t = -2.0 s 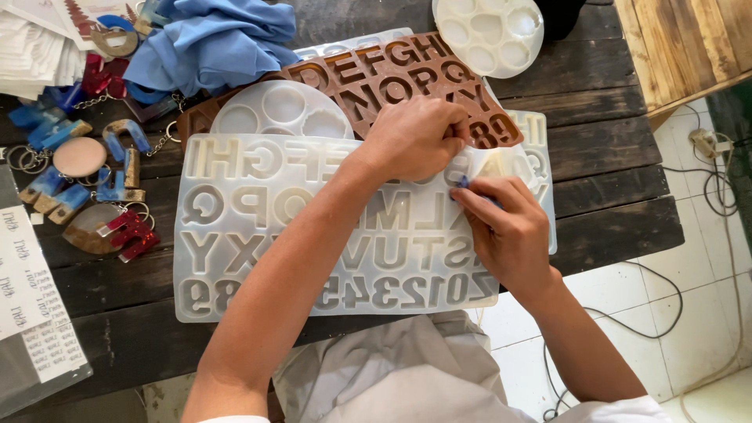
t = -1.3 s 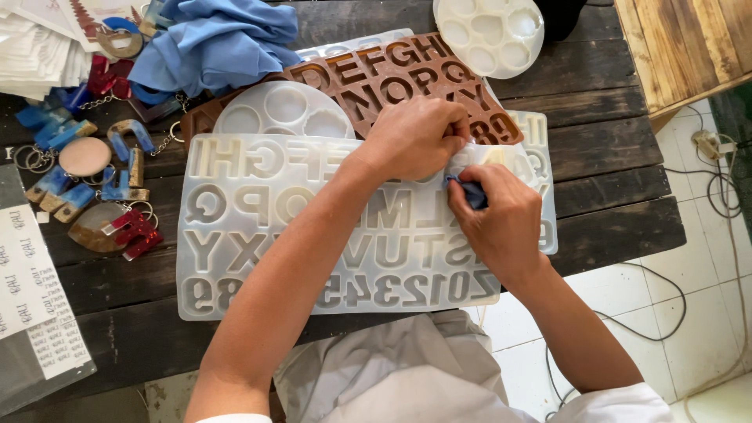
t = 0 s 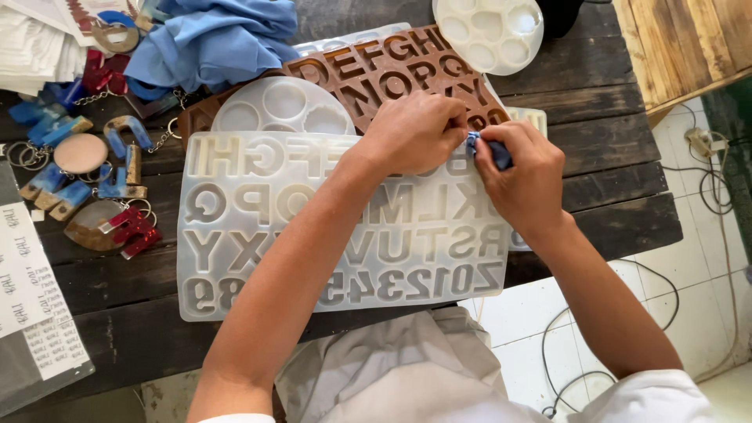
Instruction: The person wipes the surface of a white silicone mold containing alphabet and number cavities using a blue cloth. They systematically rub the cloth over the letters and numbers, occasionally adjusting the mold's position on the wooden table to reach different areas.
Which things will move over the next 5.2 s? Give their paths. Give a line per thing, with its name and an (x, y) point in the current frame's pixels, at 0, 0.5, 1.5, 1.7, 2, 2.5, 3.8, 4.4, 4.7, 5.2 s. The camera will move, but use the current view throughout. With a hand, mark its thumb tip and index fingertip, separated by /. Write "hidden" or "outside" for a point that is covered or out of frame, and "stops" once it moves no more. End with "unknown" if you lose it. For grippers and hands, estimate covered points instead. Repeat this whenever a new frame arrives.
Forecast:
white silicone alphabet mold: (343, 223) (343, 221) (337, 210) (334, 202) (338, 201) (323, 210) stops
small blue wiping cloth: (491, 150) (469, 180) (535, 124) (541, 116) (519, 113) (512, 114) (503, 126) (452, 133) (443, 139) (453, 187)
left hand: (465, 132)/(455, 138) (465, 138)/(453, 141) (452, 99)/(436, 76) (383, 158)/(363, 108) (341, 133)/(342, 107) (411, 162)/(428, 113) (405, 148)/(435, 112) (415, 156)/(444, 108) (410, 150)/(449, 77) (409, 153)/(449, 77)
right hand: (479, 139)/(480, 135) (474, 179)/(464, 172) (489, 130)/(504, 114) (498, 125)/(515, 120) (484, 128)/(493, 111) (478, 136)/(489, 113) (467, 127)/(485, 118) (465, 149)/(454, 114) (433, 158)/(436, 143) (445, 183)/(444, 187)

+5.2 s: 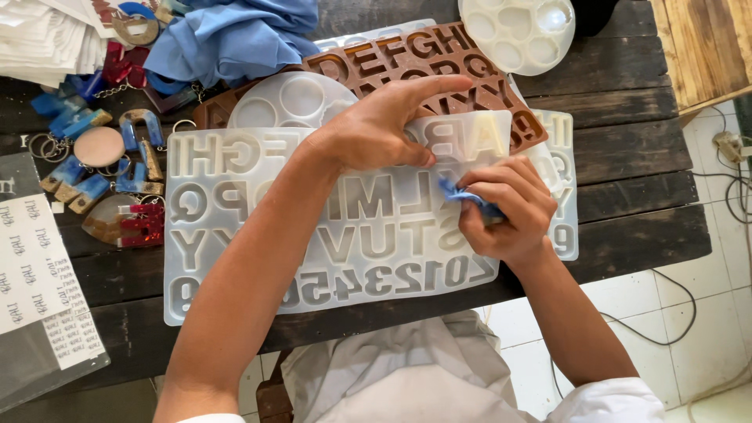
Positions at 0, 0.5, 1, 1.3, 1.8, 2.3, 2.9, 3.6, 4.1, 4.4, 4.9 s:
small blue wiping cloth: (470, 197) (469, 139) (467, 180) (490, 161) (456, 129) (497, 138) (443, 145) (449, 173) (471, 187) (477, 189) (520, 166)
left hand: (426, 160)/(471, 82) (427, 167)/(467, 92) (433, 167)/(470, 90) (443, 154)/(455, 122) (434, 126)/(445, 128) (437, 126)/(455, 114) (436, 133)/(459, 85) (436, 129)/(449, 90) (437, 131)/(448, 97) (442, 132)/(449, 98) (448, 125)/(462, 97)
right hand: (462, 192)/(461, 196) (476, 131)/(465, 123) (462, 178)/(453, 174) (485, 163)/(476, 158) (456, 144)/(443, 143) (498, 144)/(489, 134) (429, 167)/(424, 161) (443, 190)/(448, 177) (454, 193)/(466, 175) (455, 190)/(471, 180) (488, 187)/(505, 138)

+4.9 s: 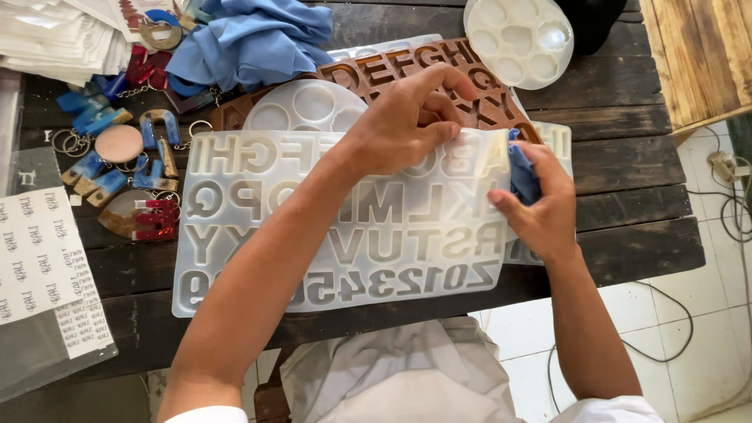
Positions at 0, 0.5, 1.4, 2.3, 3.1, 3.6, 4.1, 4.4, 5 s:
small blue wiping cloth: (522, 172) (532, 198) (528, 184) (539, 182) (477, 193) (533, 194) (511, 191) stops
left hand: (455, 131)/(469, 104) (465, 159)/(482, 124) (451, 175)/(501, 77) (444, 166)/(481, 96) (435, 160)/(470, 88) (447, 158)/(487, 123) (445, 164)/(456, 133) (497, 142)/(484, 132) (498, 134)/(489, 129)
right hand: (491, 191)/(508, 146) (493, 194)/(512, 184) (489, 182)/(508, 181) (521, 166)/(527, 174) (451, 180)/(469, 190) (523, 183)/(538, 183) (496, 188)/(498, 179) (492, 193)/(484, 177) (492, 214)/(499, 181)

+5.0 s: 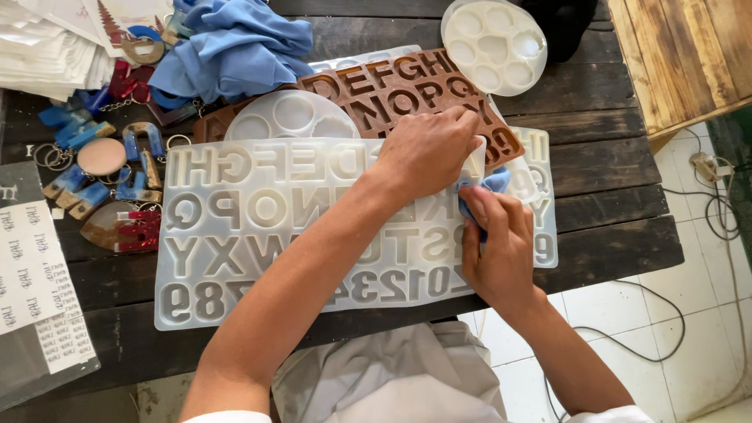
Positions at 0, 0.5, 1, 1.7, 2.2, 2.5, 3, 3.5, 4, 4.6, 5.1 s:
small blue wiping cloth: (484, 192) (489, 197) (494, 197) (499, 195) (477, 195) (478, 199) (485, 178) (488, 190) (491, 207) (509, 221) (487, 224)
right hand: (471, 217)/(475, 184) (483, 233)/(462, 213) (493, 228)/(477, 210) (497, 218)/(478, 218) (458, 196)/(459, 183) (467, 206)/(464, 190) (469, 212)/(457, 206) (481, 225)/(486, 232) (476, 213)/(480, 212) (505, 209)/(514, 200) (474, 208)/(486, 199)

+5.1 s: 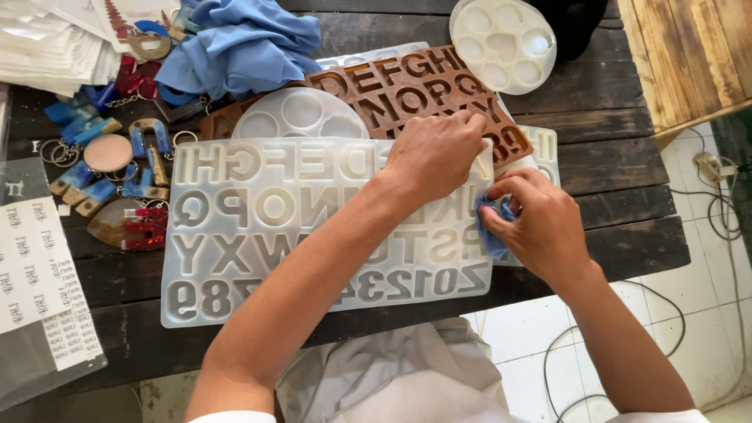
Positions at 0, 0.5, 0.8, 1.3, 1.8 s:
small blue wiping cloth: (495, 223) (526, 192) (476, 203) (473, 219) (479, 202)
left hand: (481, 141)/(471, 139) (477, 139)/(470, 138) (475, 142)/(468, 138) (465, 144)/(469, 142) (471, 144)/(469, 141)
right hand: (481, 207)/(494, 198) (538, 167)/(550, 163) (463, 202)/(470, 178) (487, 224)/(471, 215) (471, 198)/(469, 187)

